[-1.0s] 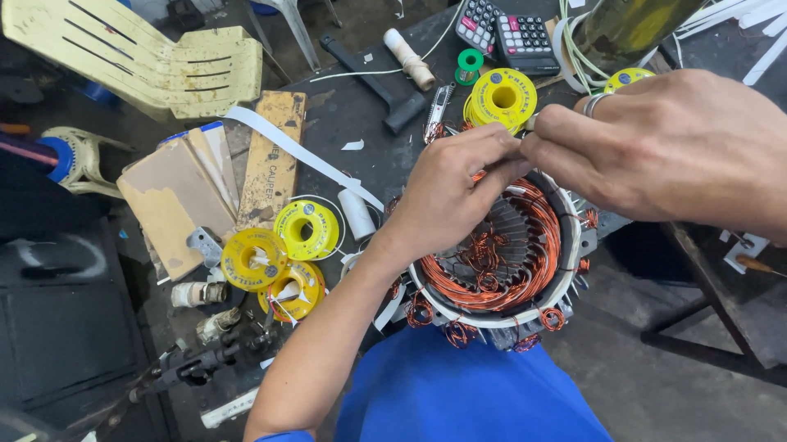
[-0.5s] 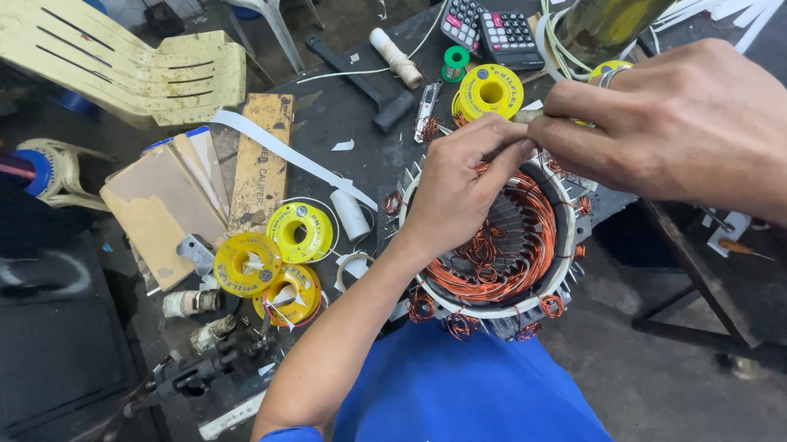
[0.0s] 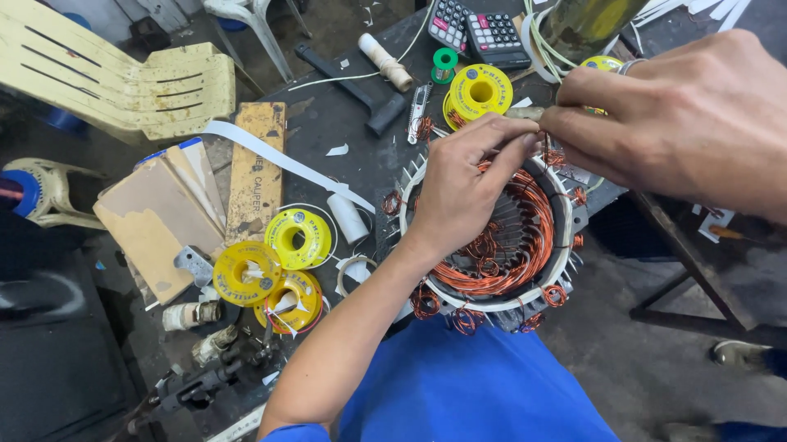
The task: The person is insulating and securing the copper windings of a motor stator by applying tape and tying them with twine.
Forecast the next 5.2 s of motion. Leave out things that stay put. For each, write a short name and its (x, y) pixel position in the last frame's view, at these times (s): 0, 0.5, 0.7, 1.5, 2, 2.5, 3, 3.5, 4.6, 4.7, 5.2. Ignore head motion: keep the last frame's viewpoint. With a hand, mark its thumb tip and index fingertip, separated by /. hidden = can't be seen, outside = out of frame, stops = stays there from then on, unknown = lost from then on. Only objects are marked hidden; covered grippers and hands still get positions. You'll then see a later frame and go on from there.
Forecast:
thin copper wire lead: (545, 145) (542, 142) (545, 143) (554, 141) (552, 139) (535, 133) (517, 126) (526, 134) (531, 182) (528, 182) (518, 144)
left hand: (532, 139)/(543, 129) (529, 139)/(543, 120) (538, 141)/(551, 130) (556, 163)/(556, 160) (554, 137)/(566, 135) (533, 132)/(544, 121) (515, 98)/(528, 103) (516, 114)/(525, 107) (548, 145)/(543, 143) (546, 149)/(536, 149) (510, 137)/(532, 123)
right hand: (549, 139)/(570, 115) (569, 126)/(568, 106) (563, 130)/(602, 113) (592, 117)/(595, 117) (587, 112)/(567, 109) (549, 141)/(556, 135) (588, 149)/(600, 133) (558, 205)/(567, 168) (530, 199)/(524, 196) (526, 191)/(524, 210) (578, 204)/(580, 201)

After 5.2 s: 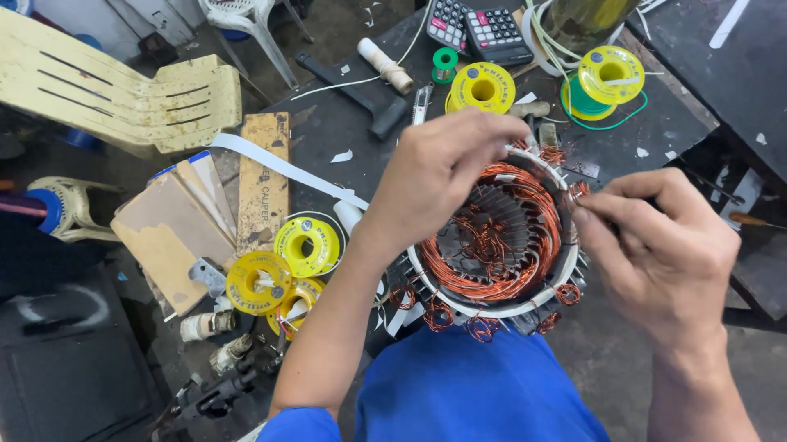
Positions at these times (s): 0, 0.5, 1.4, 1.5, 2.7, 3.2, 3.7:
thin copper wire lead: (510, 150) (460, 165) (471, 158) (482, 163) hidden hidden hidden
small coiled copper wire bundle: (578, 193) (640, 178) (596, 159) (588, 163) hidden hidden hidden
long white insulation sleeve: (604, 174) (604, 174) (604, 174) (604, 174) (604, 174) (604, 174) (472, 293)
left hand: (501, 144)/(522, 129) (451, 139)/(459, 124) (476, 156)/(487, 134) (484, 158)/(496, 138) outside (459, 414)/(455, 407) (475, 378)/(472, 370)
right hand: (576, 206)/(578, 203) (638, 176)/(636, 182) (588, 155)/(570, 154) (595, 152)/(578, 151) (551, 383)/(548, 368) (543, 383)/(544, 385) (496, 356)/(506, 356)

